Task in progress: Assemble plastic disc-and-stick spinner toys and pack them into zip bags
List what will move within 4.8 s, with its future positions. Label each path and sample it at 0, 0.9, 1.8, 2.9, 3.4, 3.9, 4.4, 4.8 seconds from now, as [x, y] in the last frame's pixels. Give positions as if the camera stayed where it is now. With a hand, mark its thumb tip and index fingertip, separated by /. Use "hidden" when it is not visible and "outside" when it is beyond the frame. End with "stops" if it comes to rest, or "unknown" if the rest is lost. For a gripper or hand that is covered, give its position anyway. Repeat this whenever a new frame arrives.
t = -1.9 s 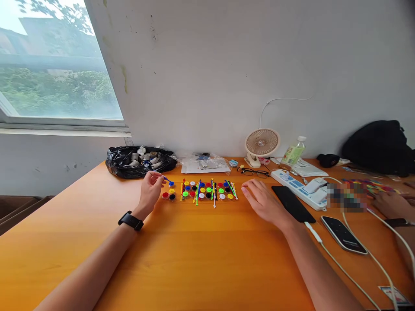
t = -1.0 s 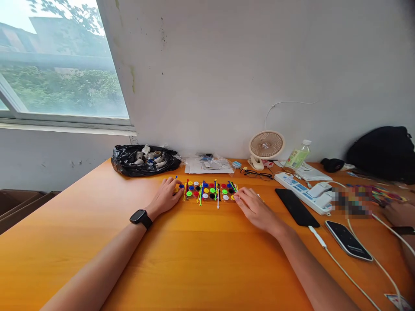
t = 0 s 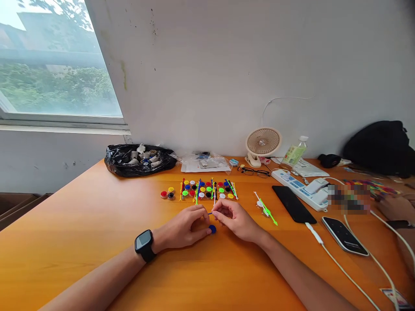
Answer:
blue plastic stick: [209, 213] [205, 217] [204, 220] [206, 217] [206, 207] [205, 202] [207, 207] [207, 206]
blue plastic disc: [212, 229] [206, 223] [206, 223] [208, 218] [207, 208] [205, 202] stops
left hand: [210, 231]/[208, 227] [209, 226]/[211, 213] [204, 222]/[210, 223] [209, 217]/[210, 211] [206, 210]/[208, 202] [204, 204]/[203, 200] [205, 204]/[206, 200] [202, 208]/[203, 198]
right hand: [211, 213]/[214, 217] [217, 214]/[220, 213] [208, 219]/[214, 221] [209, 217]/[213, 220] [213, 206]/[212, 207] [230, 192]/[243, 221] [235, 185]/[231, 205] [237, 185]/[232, 201]

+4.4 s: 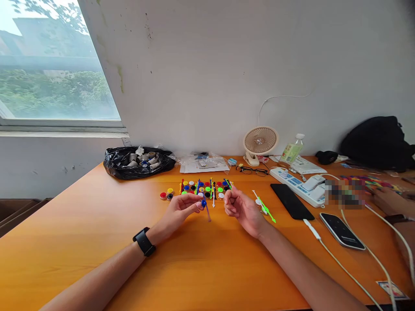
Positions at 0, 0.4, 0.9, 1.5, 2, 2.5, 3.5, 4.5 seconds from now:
blue plastic stick: [206, 206] [206, 205] [206, 210] [208, 214] [238, 218] hidden hidden [257, 221]
blue plastic disc: [204, 203] [204, 204] [205, 208] [209, 216] hidden hidden hidden hidden
yellow plastic stick: [180, 188] [180, 188] [180, 188] [180, 188] [180, 188] [180, 188] [178, 191] [199, 218]
yellow plastic disc: [170, 191] [170, 191] [170, 191] [170, 191] [170, 191] [170, 191] hidden [200, 210]
left hand: [203, 204]/[205, 199] [201, 207]/[202, 198] [203, 214]/[200, 203] [210, 226]/[205, 218] [180, 189]/[179, 187] [174, 186]/[177, 183] [177, 187]/[177, 191] [204, 210]/[206, 202]
right hand: [233, 184]/[229, 204] [234, 184]/[231, 200] [227, 190]/[225, 198] [209, 220]/[211, 216] [237, 215]/[241, 217] [235, 202]/[243, 203] [226, 198]/[237, 208] [212, 214]/[214, 219]

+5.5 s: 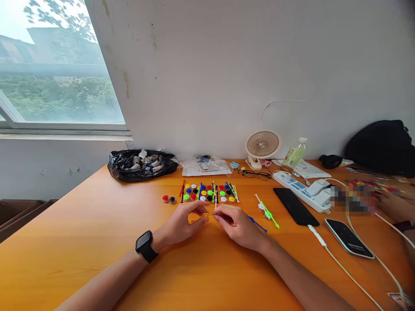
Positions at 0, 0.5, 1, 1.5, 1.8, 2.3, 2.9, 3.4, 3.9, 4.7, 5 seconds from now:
blue plastic stick: [258, 225] [258, 225] [246, 221] [238, 218] [223, 224] [223, 224] [218, 224] [220, 225] [221, 225] [221, 232] [221, 232]
blue plastic disc: hidden hidden hidden [240, 220] [222, 225] [223, 225] [221, 225] [221, 229] stops
yellow plastic stick: [205, 217] [208, 217] [204, 210] [204, 211] [205, 207] [210, 214] [209, 212] [210, 213] [211, 211] [205, 203] [201, 201]
yellow plastic disc: [205, 219] [206, 215] [204, 210] [203, 209] [204, 206] [209, 210] [208, 207] [209, 209] [210, 208] [203, 202] [201, 201]
left hand: [208, 218]/[212, 207] [205, 214]/[208, 210] [204, 209]/[204, 205] [204, 207]/[204, 205] [204, 208]/[204, 205] [208, 209]/[208, 208] [205, 207]/[206, 205] [207, 208]/[207, 206] [209, 208]/[207, 207] [201, 202]/[201, 201] [199, 200]/[201, 198]
right hand: [215, 215]/[212, 220] [218, 212]/[213, 193] [220, 212]/[240, 223] [240, 227]/[242, 223] [222, 223]/[223, 209] [231, 196]/[234, 207] [222, 228]/[221, 227] [221, 220]/[229, 185] [236, 204]/[237, 226] [238, 204]/[234, 225] [224, 208]/[235, 224]

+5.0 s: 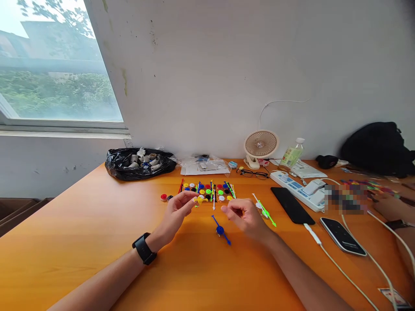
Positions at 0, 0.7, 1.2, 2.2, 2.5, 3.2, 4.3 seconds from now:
blue plastic stick: [221, 230] [217, 229] [223, 223] [251, 228] stops
blue plastic disc: [220, 231] [224, 226] [227, 224] [249, 226] [249, 226] hidden hidden
yellow plastic stick: [200, 200] [206, 220] [216, 214] hidden hidden hidden [251, 217]
yellow plastic disc: [200, 200] [206, 219] [218, 216] hidden hidden hidden hidden
red plastic stick: [181, 187] [181, 187] [181, 187] [181, 187] [178, 185] [173, 190] [197, 197]
red plastic disc: [163, 197] [163, 197] [163, 197] hidden hidden hidden [184, 212]
left hand: [199, 199]/[200, 197] [207, 221]/[209, 216] [190, 202]/[197, 203] [179, 191]/[182, 189] [180, 192]/[183, 189] [173, 184]/[175, 183] [195, 197]/[185, 212]
right hand: [223, 207]/[234, 223] [213, 235]/[210, 234] [220, 224]/[223, 227] [235, 202]/[246, 207] [228, 201]/[238, 209] [217, 213]/[227, 222] [212, 219]/[214, 219]

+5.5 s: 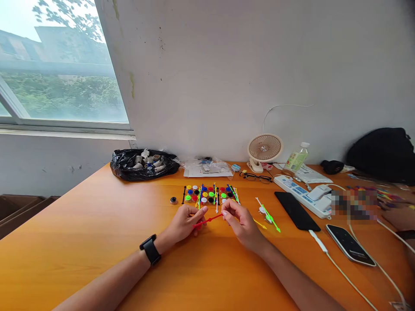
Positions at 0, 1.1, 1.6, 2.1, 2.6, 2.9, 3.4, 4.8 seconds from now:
red plastic disc: [198, 225] [210, 226] [208, 220] [206, 216] [207, 217] [209, 216] [208, 211] [212, 216]
left hand: [208, 207]/[203, 230] [212, 233]/[218, 225] [215, 224]/[213, 218] [213, 220]/[213, 213] [211, 220]/[214, 218] [210, 215]/[214, 215] [208, 214]/[207, 208] [212, 219]/[211, 215]
right hand: [223, 210]/[225, 218] [215, 216]/[218, 224] [220, 212]/[222, 219] [221, 213]/[222, 218] [217, 216]/[215, 220] [220, 211]/[217, 214] [227, 214]/[218, 202] [216, 218]/[214, 220]

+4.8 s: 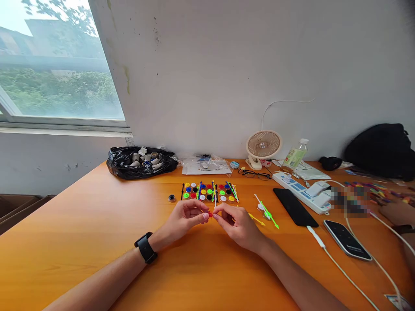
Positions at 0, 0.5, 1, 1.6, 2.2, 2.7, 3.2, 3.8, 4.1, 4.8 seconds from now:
red plastic stick: [211, 213] [212, 214] [226, 216] [235, 215] [246, 214] [246, 214] hidden hidden hidden hidden
red plastic disc: [210, 213] [211, 214] [229, 219] hidden hidden [249, 220] hidden hidden hidden hidden
black plastic stick: [182, 191] [182, 191] [182, 195] [182, 199] [196, 202] [209, 218] [223, 197] [217, 200] [218, 199] [211, 210]
black plastic disc: [171, 197] [171, 197] hidden hidden hidden [214, 229] [217, 206] [215, 207] [217, 209] [207, 211]
left hand: [210, 217]/[209, 212] [211, 220]/[209, 215] [192, 198]/[192, 199] [180, 194]/[180, 196] [191, 196]/[193, 199] [204, 213]/[206, 216] [203, 212]/[205, 213] [207, 222]/[211, 221] [207, 221]/[212, 214] [211, 219]/[209, 209]
right hand: [214, 215]/[213, 217] [213, 218]/[213, 217] [228, 218]/[233, 224] [235, 209]/[236, 211] [218, 220]/[230, 227] [210, 219]/[214, 228] [222, 206]/[227, 213] [220, 211]/[217, 214] [217, 207]/[217, 212] [214, 212]/[211, 214]

